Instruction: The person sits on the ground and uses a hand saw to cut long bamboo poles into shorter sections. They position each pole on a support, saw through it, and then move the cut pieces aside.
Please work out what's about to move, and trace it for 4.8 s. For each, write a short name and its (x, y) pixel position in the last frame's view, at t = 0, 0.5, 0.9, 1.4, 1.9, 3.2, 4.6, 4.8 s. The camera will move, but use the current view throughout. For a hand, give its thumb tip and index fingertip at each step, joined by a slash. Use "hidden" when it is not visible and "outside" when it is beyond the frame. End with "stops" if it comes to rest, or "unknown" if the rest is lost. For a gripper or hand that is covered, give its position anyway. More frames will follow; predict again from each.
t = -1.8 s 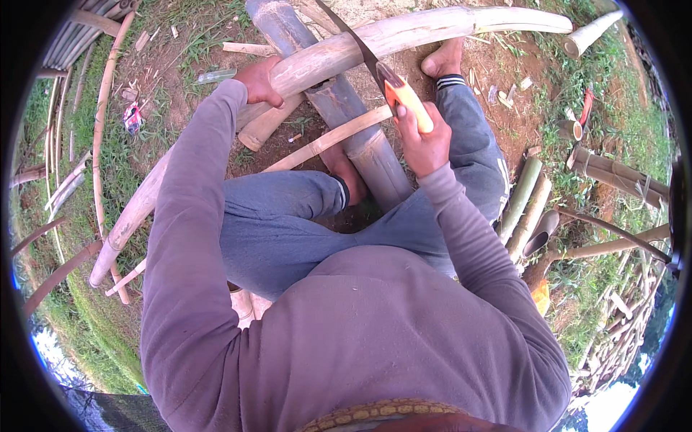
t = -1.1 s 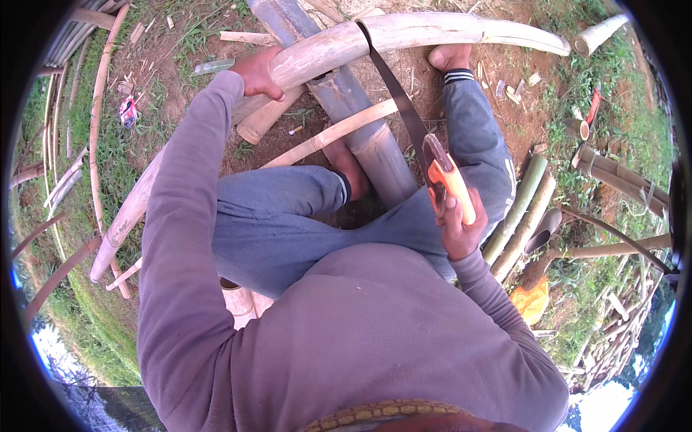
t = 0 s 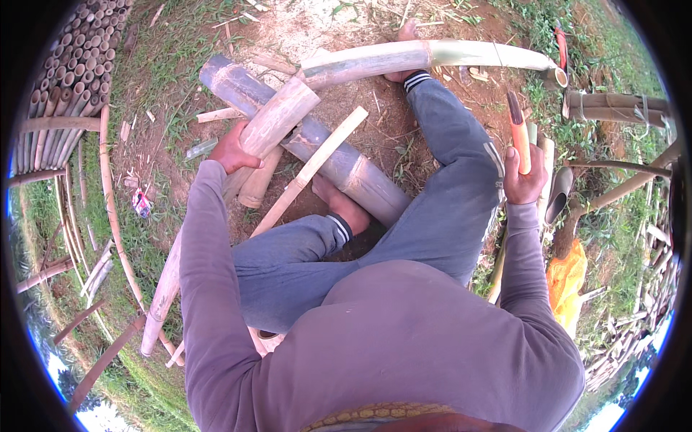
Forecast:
hand saw with orange handle: (516, 117) (502, 158) stops
thick tan bamboo pole: (216, 178) (280, 166) (357, 247) (357, 247) (357, 247) (357, 247) (165, 288) (196, 335)
pale green bamboo section: (427, 54) (427, 54) (439, 49) (392, 75) (435, 113) hidden hidden hidden
left hand: (258, 164)/(251, 121) (298, 115)/(284, 73) (325, 82)/(327, 44) (221, 169)/(220, 109) (289, 156)/(289, 106) (182, 204)/(165, 187) (153, 307)/(159, 295) (189, 360)/(193, 348)
right hand: (509, 147)/(521, 139) (490, 175)/(489, 181) (469, 121)/(470, 124) (425, 59)/(408, 68) (441, 140)/(423, 125) (498, 213)/(503, 206) (304, 6)/(318, 10) (262, 23)/(279, 20)

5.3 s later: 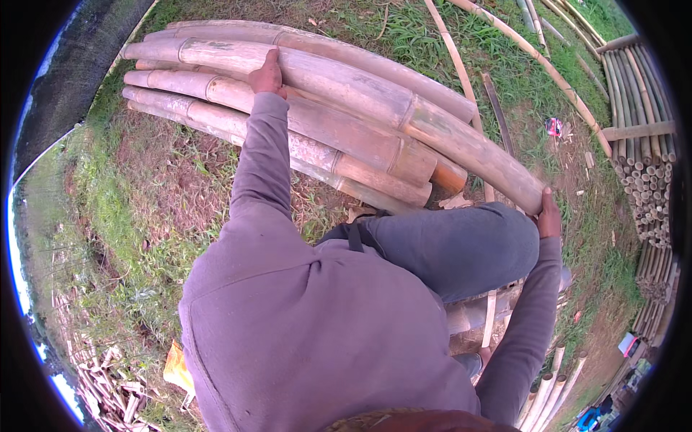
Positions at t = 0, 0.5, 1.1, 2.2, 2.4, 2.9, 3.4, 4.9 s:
thick tan bamboo pole: (351, 89) (380, 91) hidden hidden hidden hidden hidden hidden
left hand: (274, 43)/(263, 60) (422, 108)/(415, 80) (556, 316)/(571, 320) (560, 258)/(569, 246) (563, 258)/(571, 245) (562, 259)/(571, 245) (566, 254)/(575, 240) (476, 384)/(473, 380)
right hand: (546, 190)/(535, 191) (512, 272)/(513, 268) (458, 337)/(455, 336) outside outside outside outside (460, 363)/(454, 351)

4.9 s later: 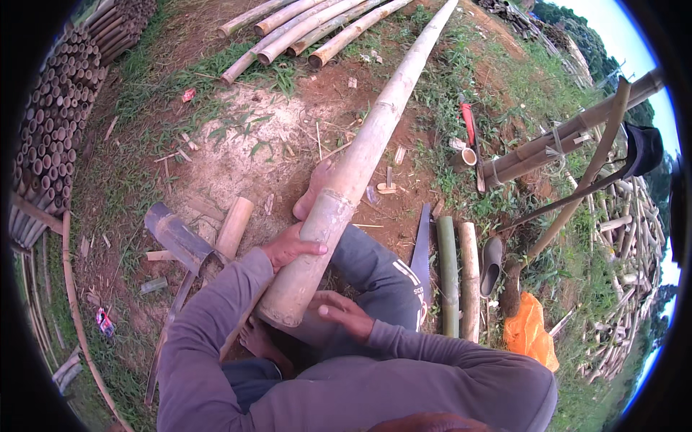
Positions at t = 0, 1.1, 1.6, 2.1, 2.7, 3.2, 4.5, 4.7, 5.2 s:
long pale bamboo pole: (376, 130) (176, 284) (206, 267) (191, 313) (131, 382) (147, 397) stops
thin bamboo measuring strip: (232, 340) (232, 340) (232, 340) (232, 340) (232, 340) (191, 384) (166, 398) (163, 394) (168, 361)
left hand: (328, 249)/(331, 229) (158, 388)/(132, 359) (161, 398)/(139, 382) (207, 342)/(181, 310) (151, 401)/(130, 385) (200, 384)/(186, 374) (177, 395)/(165, 393) (174, 390)/(162, 388) (169, 380)/(157, 371)
right hand: (322, 299)/(320, 288) (171, 367)/(168, 353) (291, 173)/(307, 167) (304, 132)/(308, 141) (205, 221)/(214, 226) (220, 293)/(218, 278) (210, 328)/(197, 320) (209, 327)/(195, 319) (196, 319)/(185, 307)

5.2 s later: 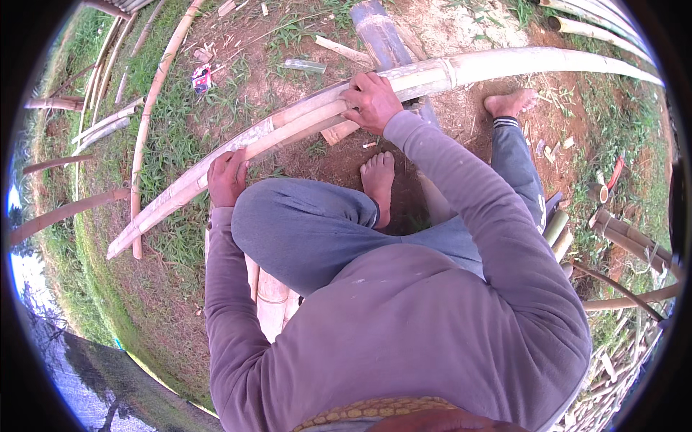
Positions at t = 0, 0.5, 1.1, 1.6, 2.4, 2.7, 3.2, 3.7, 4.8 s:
hand saw with orange handle: (552, 204) (555, 210) (533, 213) (533, 212) (514, 151) (504, 145) (496, 140) (495, 128) (480, 154)
long pale bamboo pole: (416, 79) (431, 81) (409, 77) (399, 76) (412, 79) (412, 80) (417, 80) (419, 79) (397, 79)
thin bamboo measuring strip: (279, 137) (312, 112) (289, 115) (276, 132) (275, 118) (273, 122) (279, 121) (279, 121) (342, 154)
left hand: (246, 164)/(242, 147) (239, 161)/(240, 143) (234, 155)/(235, 136) (234, 165)/(234, 147) (229, 162)/(232, 143) (227, 164)/(232, 144) (229, 164)/(235, 145) (233, 167)/(233, 150) (372, 107)/(364, 77)
right hand: (348, 115)/(345, 98) (541, 203)/(544, 205) (507, 237)/(514, 238) (513, 232)/(512, 237) (479, 176)/(485, 167) (479, 177)/(484, 169) (481, 176)/(485, 171) (476, 163)/(482, 160) (490, 200)/(502, 179)

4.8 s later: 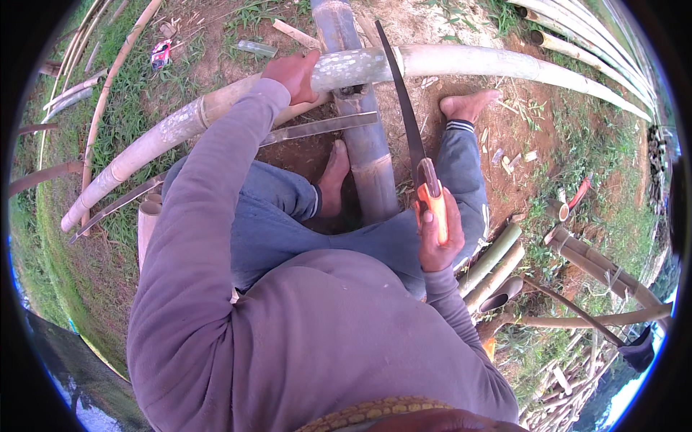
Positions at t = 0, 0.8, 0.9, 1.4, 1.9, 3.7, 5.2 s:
hand saw with orange handle: (417, 151) (403, 63) (404, 71) (406, 56) (405, 65) (405, 79) (399, 43)
long pale bamboo pole: (351, 68) (351, 67) (351, 64) (351, 51) (348, 54) (347, 55) (349, 49)
left hand: (315, 93)/(312, 61) (317, 92)/(318, 59) (313, 91)/(316, 58) (311, 73)/(313, 41) (310, 80)/(313, 46) (307, 79)/(307, 48) (309, 73)/(312, 39)
right hand: (427, 204)/(444, 183) (421, 111)/(434, 94) (419, 117)/(432, 100) (414, 92)/(428, 78) (419, 107)/(436, 87) (422, 131)/(435, 113) (413, 85)/(428, 70)

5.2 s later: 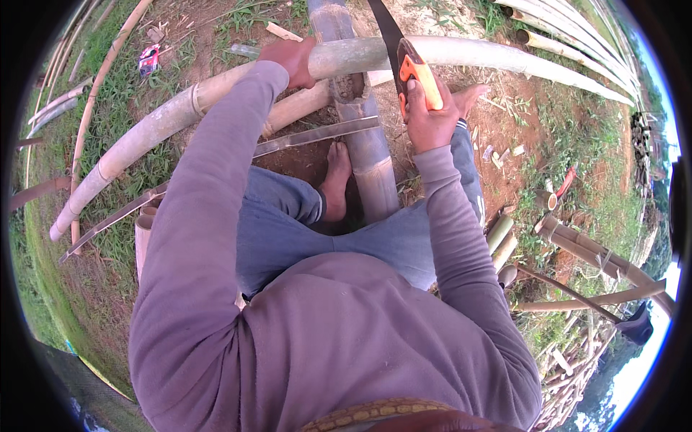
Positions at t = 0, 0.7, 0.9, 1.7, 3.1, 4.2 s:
hand saw with orange handle: (400, 52) (420, 134) (404, 79) (426, 145) (428, 170) (425, 147)
long pale bamboo pole: (346, 56) (341, 58) (344, 60) (350, 75) (342, 78) (342, 79)
left hand: (307, 81)/(308, 47) (303, 85)/(301, 54) (307, 85)/(311, 49) (314, 97)/(314, 62) (311, 104)/(304, 73) (314, 105)/(305, 69)
right hand: (415, 93)/(427, 78) (432, 186)/(444, 164) (422, 130)/(433, 114) (452, 207)/(458, 187) (444, 212)/(454, 192) (440, 194)/(451, 174)

